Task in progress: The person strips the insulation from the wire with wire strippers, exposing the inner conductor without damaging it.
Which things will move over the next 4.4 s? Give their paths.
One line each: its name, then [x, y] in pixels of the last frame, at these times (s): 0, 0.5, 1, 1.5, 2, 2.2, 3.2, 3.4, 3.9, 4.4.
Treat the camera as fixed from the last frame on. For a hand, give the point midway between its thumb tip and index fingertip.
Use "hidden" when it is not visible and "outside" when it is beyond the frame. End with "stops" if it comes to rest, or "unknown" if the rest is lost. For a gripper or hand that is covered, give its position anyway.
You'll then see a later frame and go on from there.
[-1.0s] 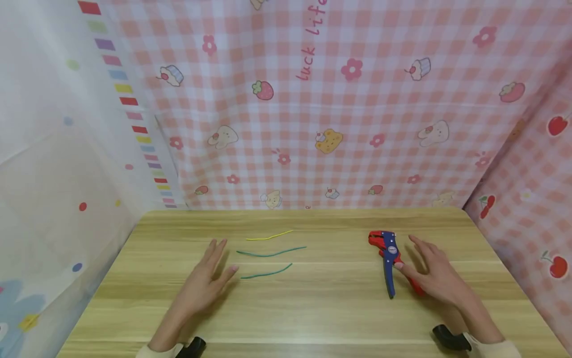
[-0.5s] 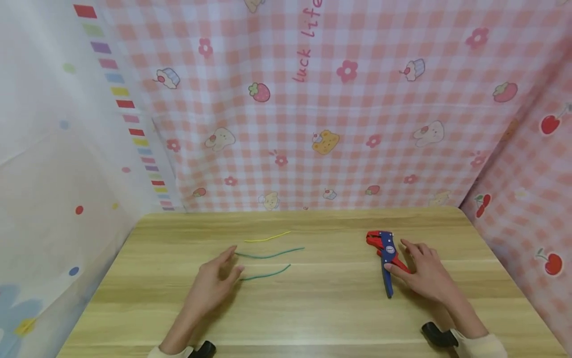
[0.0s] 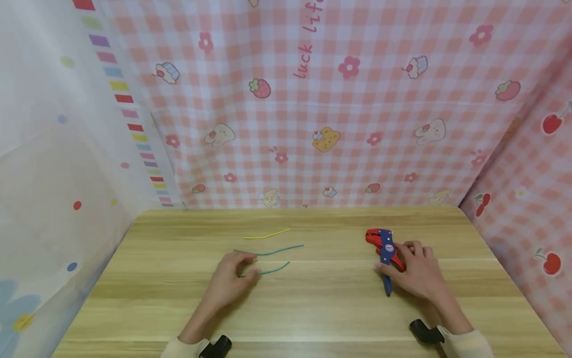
left hand: [259, 261] [268, 267] [267, 269] [264, 268] [258, 266] [257, 266] [256, 262] [257, 262] [261, 264] [262, 261]

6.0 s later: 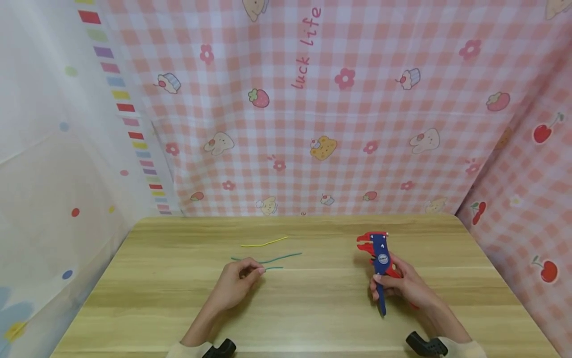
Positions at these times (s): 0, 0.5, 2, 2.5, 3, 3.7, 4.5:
red and blue wire stripper: [382, 262] [380, 260] [363, 254] [355, 255] [352, 255] [345, 258] [338, 263]
shorter green wire: [265, 268] [267, 266] [273, 258] [277, 255] [282, 251] [289, 248] [290, 248]
left hand: [264, 266] [267, 264] [272, 255] [276, 252] [282, 249] [287, 247] [288, 246]
right hand: [368, 258] [364, 258] [347, 253] [340, 253] [337, 253] [330, 256] [324, 258]

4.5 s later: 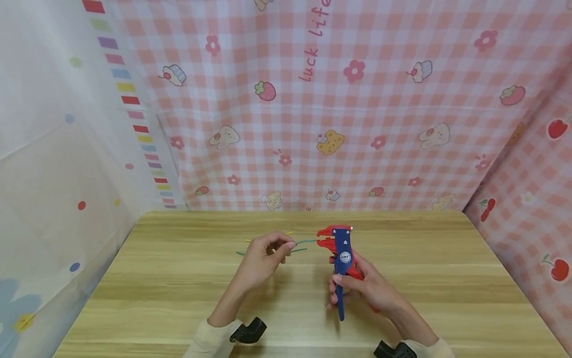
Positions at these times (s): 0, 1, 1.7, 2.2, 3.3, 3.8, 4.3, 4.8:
right hand: [330, 254] [329, 252] [327, 254] [326, 260] [324, 264] [321, 262] [325, 259] [328, 257]

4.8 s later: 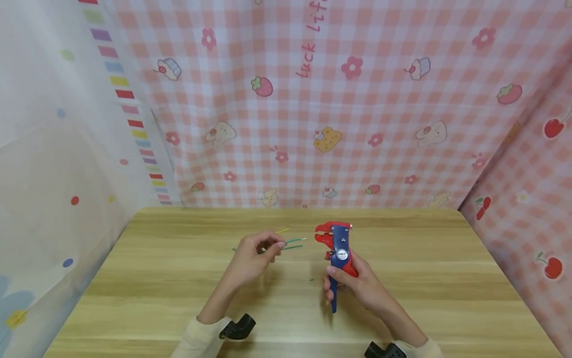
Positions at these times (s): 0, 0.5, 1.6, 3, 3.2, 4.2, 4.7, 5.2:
red and blue wire stripper: [341, 258] [346, 254] [347, 252] [360, 252] stops
shorter green wire: [285, 243] [276, 253] [271, 269] [270, 276] stops
longer green wire: [286, 249] [286, 249] [286, 249] [286, 249] [286, 249] [269, 255] [270, 256] [277, 261]
left hand: [284, 243] [275, 252] [271, 266] [270, 270] [271, 265] [277, 251] [275, 253] [278, 260]
right hand: [324, 255] [328, 251] [330, 249] [343, 249] stops

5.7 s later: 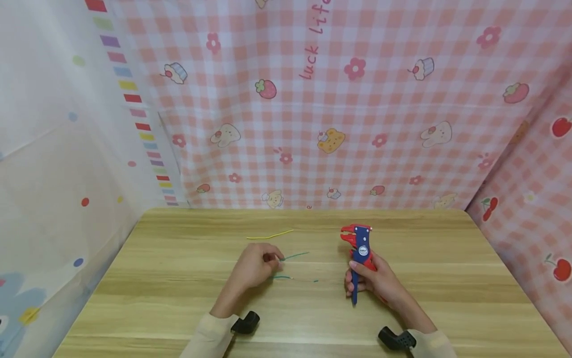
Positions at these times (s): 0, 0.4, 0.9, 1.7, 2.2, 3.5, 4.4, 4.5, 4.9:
red and blue wire stripper: [362, 254] [362, 254] [359, 255] [352, 258] [349, 259] [346, 261] stops
longer green wire: [281, 261] [275, 249] [275, 247] [285, 249] [285, 245] [290, 245] stops
left hand: [280, 259] [275, 250] [276, 248] [286, 248] [285, 243] [289, 243] [292, 245] stops
right hand: [346, 251] [346, 251] [343, 251] [336, 256] [333, 257] [328, 260] stops

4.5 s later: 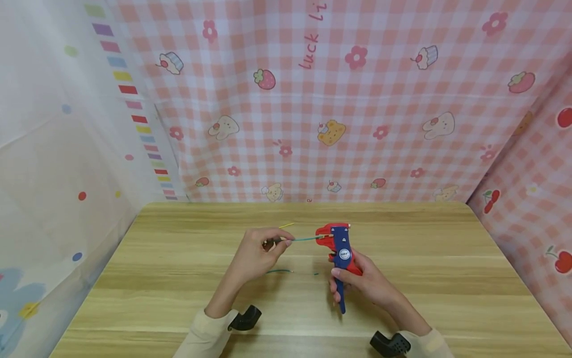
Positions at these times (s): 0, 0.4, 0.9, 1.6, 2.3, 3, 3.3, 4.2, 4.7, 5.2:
right hand: [327, 257] [326, 257] [326, 259] [327, 264] [321, 267] [321, 267] [321, 267] [324, 265] [325, 261] [328, 256]

